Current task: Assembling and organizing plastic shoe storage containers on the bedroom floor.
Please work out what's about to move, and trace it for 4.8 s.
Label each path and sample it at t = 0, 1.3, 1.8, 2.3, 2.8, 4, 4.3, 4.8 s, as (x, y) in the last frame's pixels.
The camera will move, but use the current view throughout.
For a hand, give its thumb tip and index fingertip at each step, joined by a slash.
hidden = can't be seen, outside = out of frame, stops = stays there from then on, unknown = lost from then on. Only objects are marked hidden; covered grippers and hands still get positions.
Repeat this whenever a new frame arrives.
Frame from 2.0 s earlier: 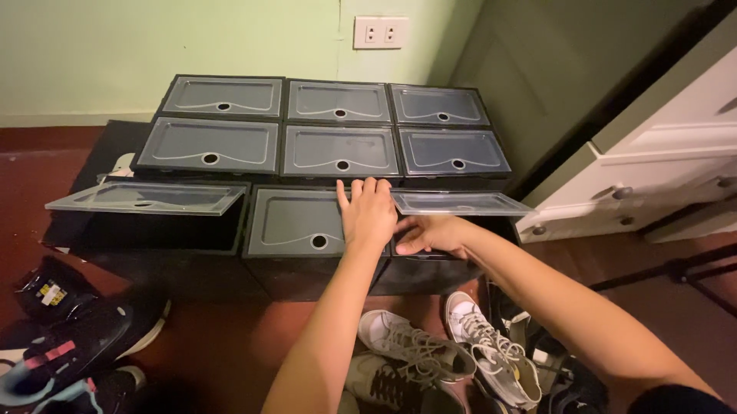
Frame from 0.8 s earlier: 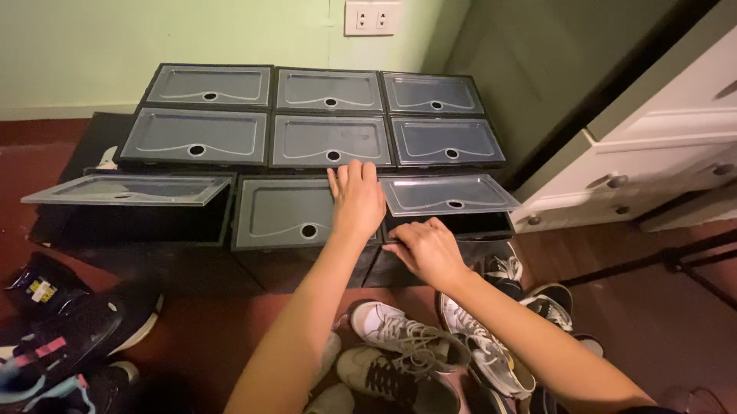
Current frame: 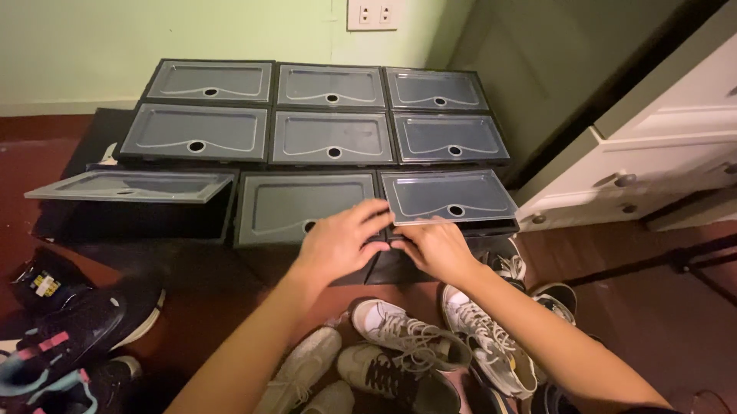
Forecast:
black shoe box with clear lid: (447, 213) (466, 226) (464, 227) (466, 231) (470, 233) (461, 217) (453, 217) (454, 214)
left hand: (385, 246)/(390, 216) (384, 232)/(388, 207) (415, 256)/(393, 224) (411, 251)/(398, 237) (412, 220)/(393, 202) (433, 259)/(403, 227) (435, 265)/(432, 232) (432, 251)/(432, 238)
right hand: (395, 245)/(400, 234) (419, 270)/(424, 255) (425, 280)/(425, 268) (424, 284)/(427, 270) (427, 284)/(430, 272) (458, 253)/(452, 239) (445, 260)/(441, 244) (521, 242)/(511, 227)

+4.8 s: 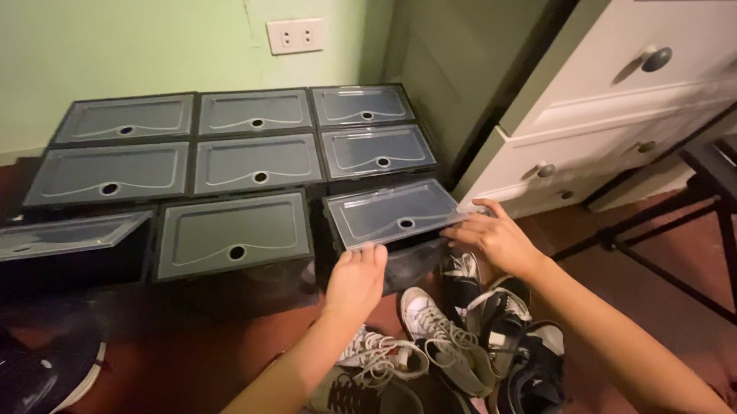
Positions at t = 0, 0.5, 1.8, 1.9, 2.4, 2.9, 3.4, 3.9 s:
black shoe box with clear lid: (391, 228) (396, 230) (394, 229) (391, 233) (380, 235) (377, 238) (380, 232) (381, 227)
left hand: (376, 267)/(376, 254) (417, 254)/(416, 247) (425, 256)/(425, 248) (424, 255)/(421, 250) (440, 257)/(425, 252) (452, 217)/(432, 212) (449, 213)/(430, 215) (321, 186)/(320, 179)
right hand: (457, 247)/(445, 233) (454, 245)/(461, 220) (435, 190)/(437, 185) (433, 191)/(436, 181) (431, 197)/(430, 187) (435, 202)/(435, 192) (433, 198)/(431, 188) (431, 193)/(424, 187)

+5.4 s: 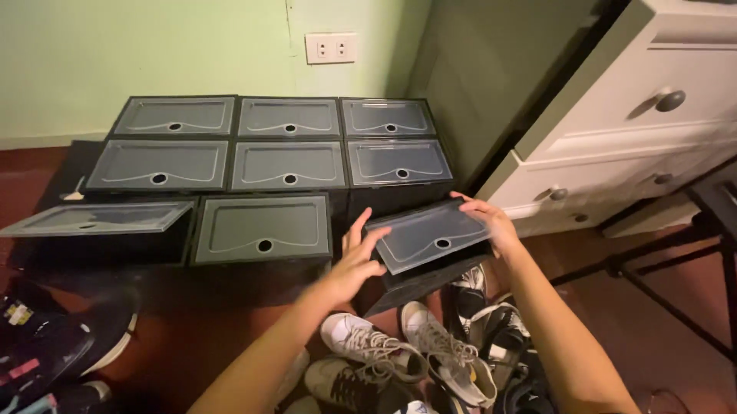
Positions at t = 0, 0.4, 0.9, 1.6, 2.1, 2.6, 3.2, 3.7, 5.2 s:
black shoe box with clear lid: (426, 245) (419, 239) (419, 238) (434, 221) stops
black shoe box with clear lid: (106, 244) (106, 244) (106, 244) (156, 237) (134, 249) (131, 262) (132, 260) (127, 263) (120, 263)
left hand: (383, 272)/(388, 231) (403, 261)/(376, 213) (401, 261)/(373, 221) (189, 184)/(184, 179) (181, 291)/(181, 207) (176, 293)/(177, 205) (185, 289)/(183, 204) (182, 294)/(182, 208) (191, 292)/(190, 203)
right hand: (468, 207)/(461, 208) (445, 214)/(456, 203) (403, 242)/(405, 203) (412, 245)/(398, 195) (341, 277)/(322, 205) (214, 295)/(189, 213) (218, 291)/(200, 219) (223, 285)/(203, 217) (216, 292)/(199, 224)

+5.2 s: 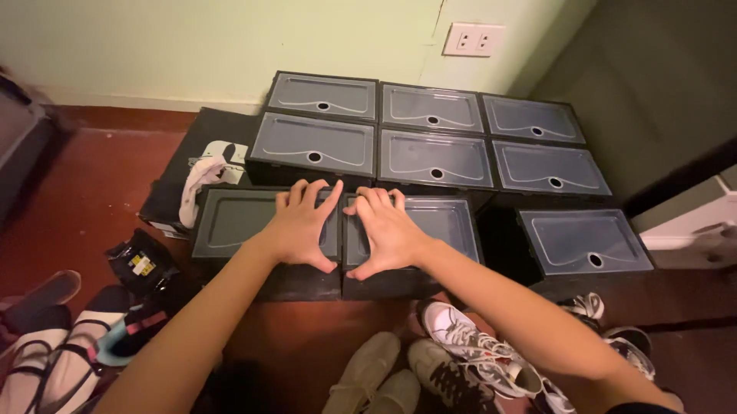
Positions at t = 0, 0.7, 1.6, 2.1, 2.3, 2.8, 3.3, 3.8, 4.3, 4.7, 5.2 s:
left hand: (326, 274)/(339, 187) (326, 282)/(326, 192) (330, 281)/(335, 194) (338, 287)/(338, 198) (370, 401)/(359, 348) (350, 334)/(343, 332) (309, 274)/(301, 197) (299, 271)/(307, 180) (296, 280)/(304, 186) (299, 279)/(308, 185) (304, 277)/(313, 183)
right hand: (357, 280)/(350, 209) (364, 276)/(353, 212) (361, 279)/(350, 214) (362, 306)/(359, 249) (439, 380)/(443, 340) (478, 320)/(487, 317) (361, 282)/(346, 205) (364, 279)/(341, 214) (366, 279)/(343, 216) (364, 280)/(344, 217) (359, 285)/(340, 223)

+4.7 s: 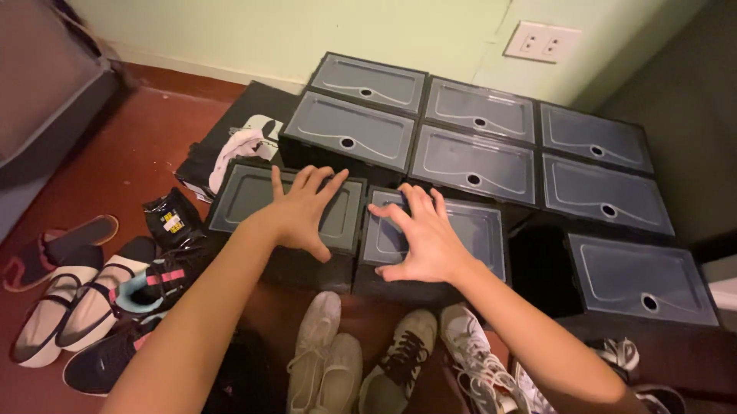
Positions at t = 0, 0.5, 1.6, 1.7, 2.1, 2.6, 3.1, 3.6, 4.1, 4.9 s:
black shoe box with clear lid: (288, 215) (283, 216) (282, 218) (283, 217) (281, 209) (282, 223) (282, 225) (278, 227) (285, 228) (289, 220)
left hand: (319, 263)/(342, 170) (324, 261)/(347, 168) (327, 268)/(351, 167) (326, 269)/(350, 167) (345, 271)/(350, 171) (344, 276)/(354, 176) (348, 284)/(355, 181) (350, 284)/(356, 181) (309, 227)/(279, 154) (231, 193)/(217, 171)
right hand: (384, 275)/(373, 208) (378, 280)/(368, 213) (381, 282)/(369, 217) (381, 282)/(369, 218) (375, 273)/(367, 201) (366, 281)/(369, 210) (364, 278)/(367, 208) (361, 276)/(366, 203) (479, 238)/(492, 202) (468, 222)/(493, 199)

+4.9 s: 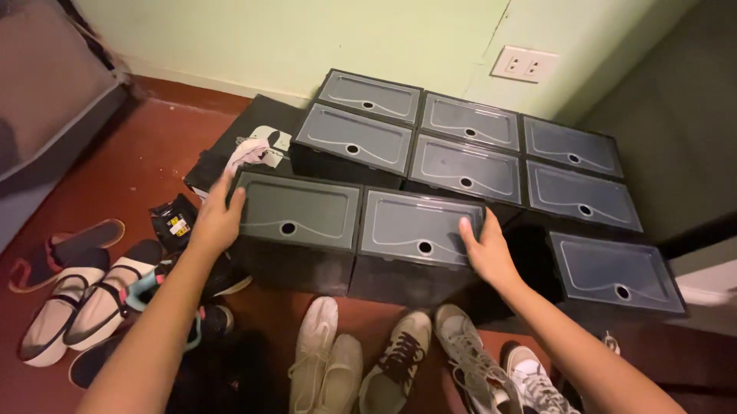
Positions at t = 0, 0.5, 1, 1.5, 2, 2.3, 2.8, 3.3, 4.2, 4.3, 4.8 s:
black shoe box with clear lid: (421, 236) (416, 233) (417, 240) (423, 256) (423, 272) (419, 261) (371, 256) (354, 250) (362, 240) (367, 240) (405, 264)
black shoe box with clear lid: (296, 219) (285, 215) (284, 214) (273, 216) (267, 231) (275, 238) (206, 265) (196, 260) (207, 246) (213, 244) (266, 240)
left hand: (245, 191)/(231, 171) (336, 262)/(348, 175) (335, 259)/(355, 175) (325, 263)/(342, 175) (319, 279)/(336, 188) (310, 284)/(348, 199) (264, 300)/(263, 196) (254, 295)/(248, 191) (265, 288)/(266, 184) (270, 285)/(273, 183) (318, 283)/(337, 193)
right hand: (462, 221)/(485, 201) (362, 258)/(368, 187) (358, 268)/(365, 202) (366, 285)/(365, 219) (368, 306)/(362, 237) (408, 301)/(357, 238) (358, 305)/(288, 246) (338, 305)/(273, 246) (347, 289)/(287, 232) (350, 289)/(292, 232) (392, 300)/(349, 242)

